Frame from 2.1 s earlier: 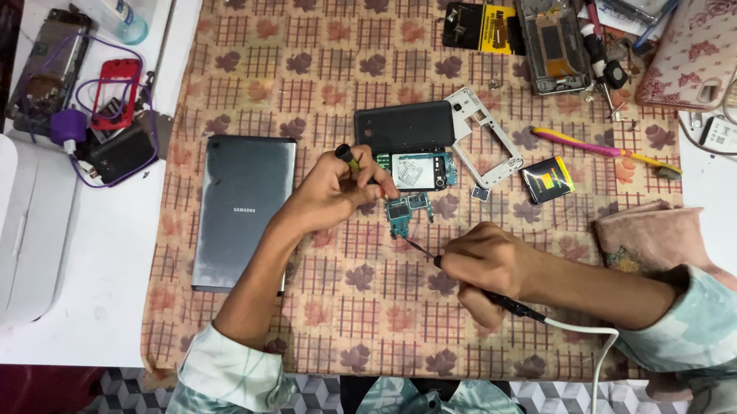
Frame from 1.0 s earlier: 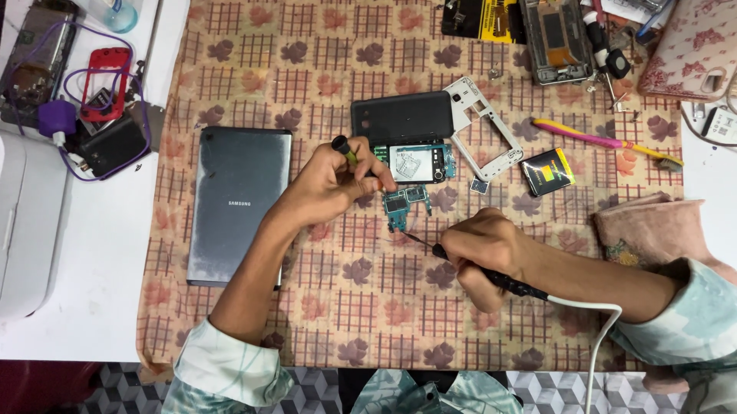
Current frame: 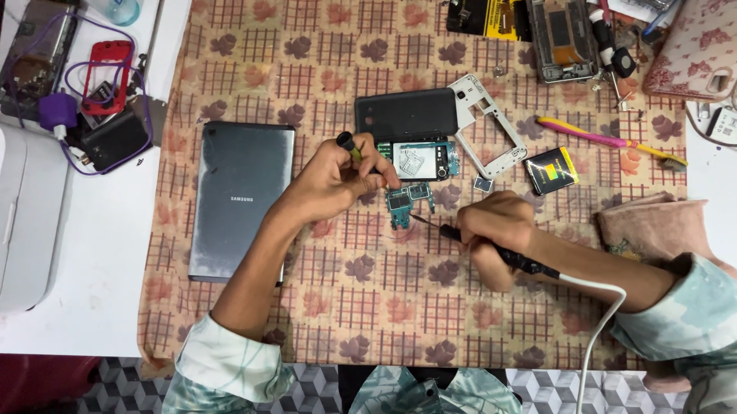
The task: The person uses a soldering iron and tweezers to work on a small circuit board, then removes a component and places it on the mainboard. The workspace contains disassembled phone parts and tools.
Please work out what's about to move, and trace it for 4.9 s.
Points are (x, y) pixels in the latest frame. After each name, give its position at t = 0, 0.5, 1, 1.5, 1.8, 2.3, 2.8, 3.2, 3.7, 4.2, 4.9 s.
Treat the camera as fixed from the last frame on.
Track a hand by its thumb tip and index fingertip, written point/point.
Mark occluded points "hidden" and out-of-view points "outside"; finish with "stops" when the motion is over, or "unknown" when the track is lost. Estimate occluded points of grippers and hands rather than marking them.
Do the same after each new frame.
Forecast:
black soldering iron with white cord: (491, 250) (492, 244) (483, 249) (479, 245) (478, 250) (479, 255) (480, 253) (481, 249) (479, 253) (478, 261) (466, 279)
right hand: (483, 238)/(480, 244) (483, 231)/(482, 238) (474, 237)/(474, 244) (477, 235)/(472, 242) (475, 243)/(470, 244) (476, 251)/(475, 248) (482, 247)/(475, 246) (477, 238)/(471, 245) (477, 246)/(481, 248) (470, 262)/(475, 260) (452, 264)/(469, 269)

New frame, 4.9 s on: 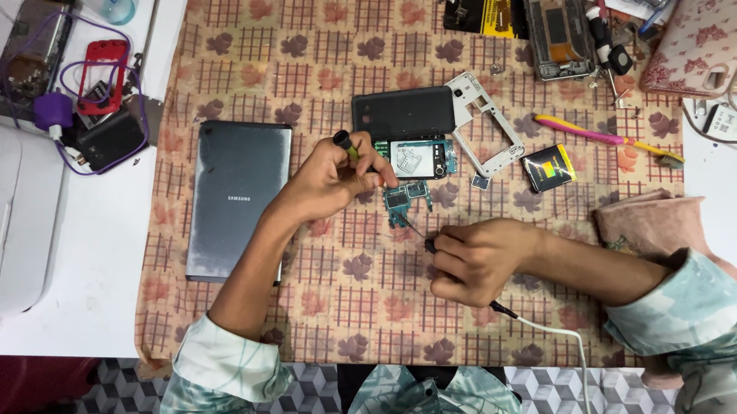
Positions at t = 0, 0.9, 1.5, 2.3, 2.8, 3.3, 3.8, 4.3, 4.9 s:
black soldering iron with white cord: (465, 277) (471, 265) stops
right hand: (451, 262)/(468, 267) (468, 273)/(471, 262) (468, 271)/(473, 259) (469, 269)/(477, 260) (468, 268)/(473, 258) (465, 266)/(470, 251) (464, 264)/(463, 252) (462, 266)/(467, 254) (464, 264)/(471, 254)

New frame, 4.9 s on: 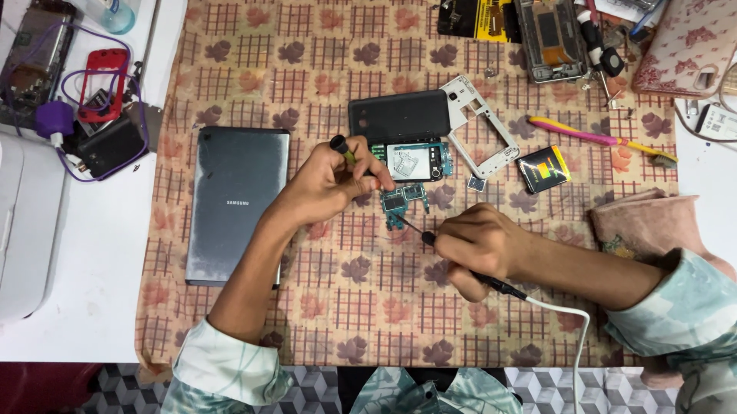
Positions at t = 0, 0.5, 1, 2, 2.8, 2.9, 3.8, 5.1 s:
black soldering iron with white cord: (466, 263) (473, 265) (475, 261) (467, 279) (463, 275) (464, 275) (462, 275) (458, 279)
right hand: (462, 267)/(469, 257) (466, 271)/(471, 260) (471, 268)/(475, 259) (459, 276)/(475, 273) (453, 273)/(465, 270) (455, 276)/(464, 269) (455, 276)/(459, 264) (442, 269)/(459, 273)

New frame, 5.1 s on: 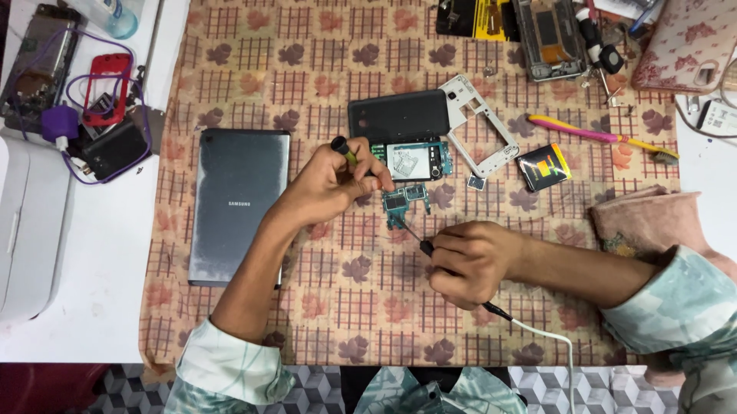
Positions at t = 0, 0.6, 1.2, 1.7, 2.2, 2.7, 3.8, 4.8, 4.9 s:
black soldering iron with white cord: (459, 277) (460, 272) (464, 272) (467, 276) (466, 274) (465, 274) (471, 264) stops
right hand: (443, 267)/(460, 270) (454, 273)/(458, 265) (464, 276)/(470, 266) (460, 276)/(471, 271) (457, 273)/(462, 268) (456, 279)/(470, 272) (469, 262)/(469, 259) stops

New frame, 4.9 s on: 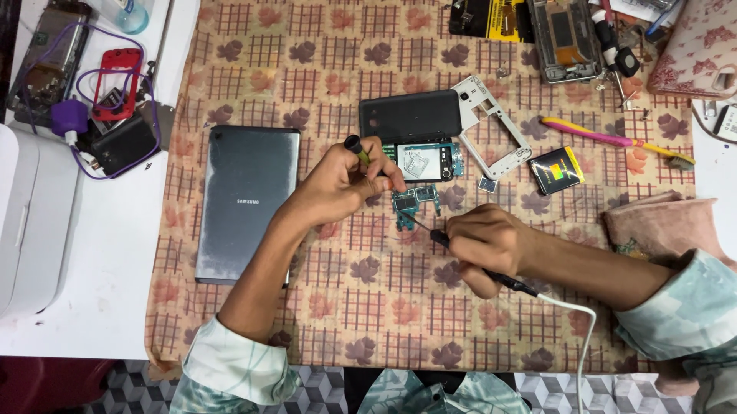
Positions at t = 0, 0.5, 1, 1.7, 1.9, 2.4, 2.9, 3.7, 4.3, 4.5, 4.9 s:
right hand: (475, 264)/(482, 259) (481, 266)/(488, 263) (477, 268)/(483, 261) (478, 270)/(485, 262) (476, 269)/(487, 263) (475, 267)/(484, 259) (470, 271)/(476, 263) (472, 271)/(482, 265) (467, 278)/(467, 263) (461, 274)/(466, 265) (463, 271)/(464, 258)

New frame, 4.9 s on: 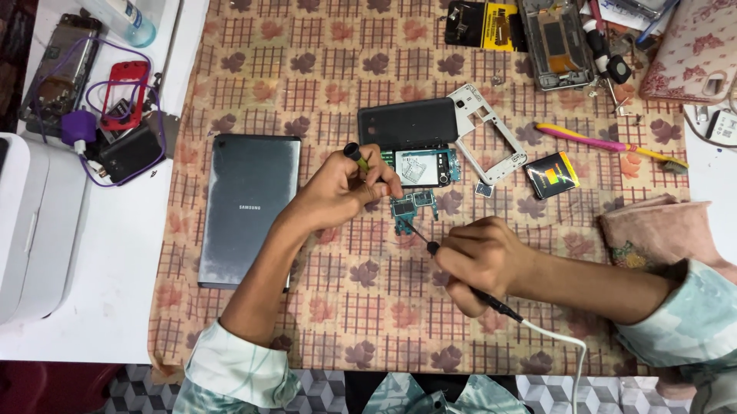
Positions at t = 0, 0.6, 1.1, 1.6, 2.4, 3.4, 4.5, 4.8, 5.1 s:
black soldering iron with white cord: (468, 278) (468, 272) (469, 260) (482, 259) (482, 272) (489, 248) (464, 295) stops
right hand: (462, 278)/(462, 266) (464, 271)/(460, 258) (466, 256)/(457, 254) (469, 252)/(456, 249) (480, 267)/(467, 260) (475, 233)/(465, 245) (461, 279)/(459, 278) (458, 287)/(461, 277) (457, 284)/(461, 276)

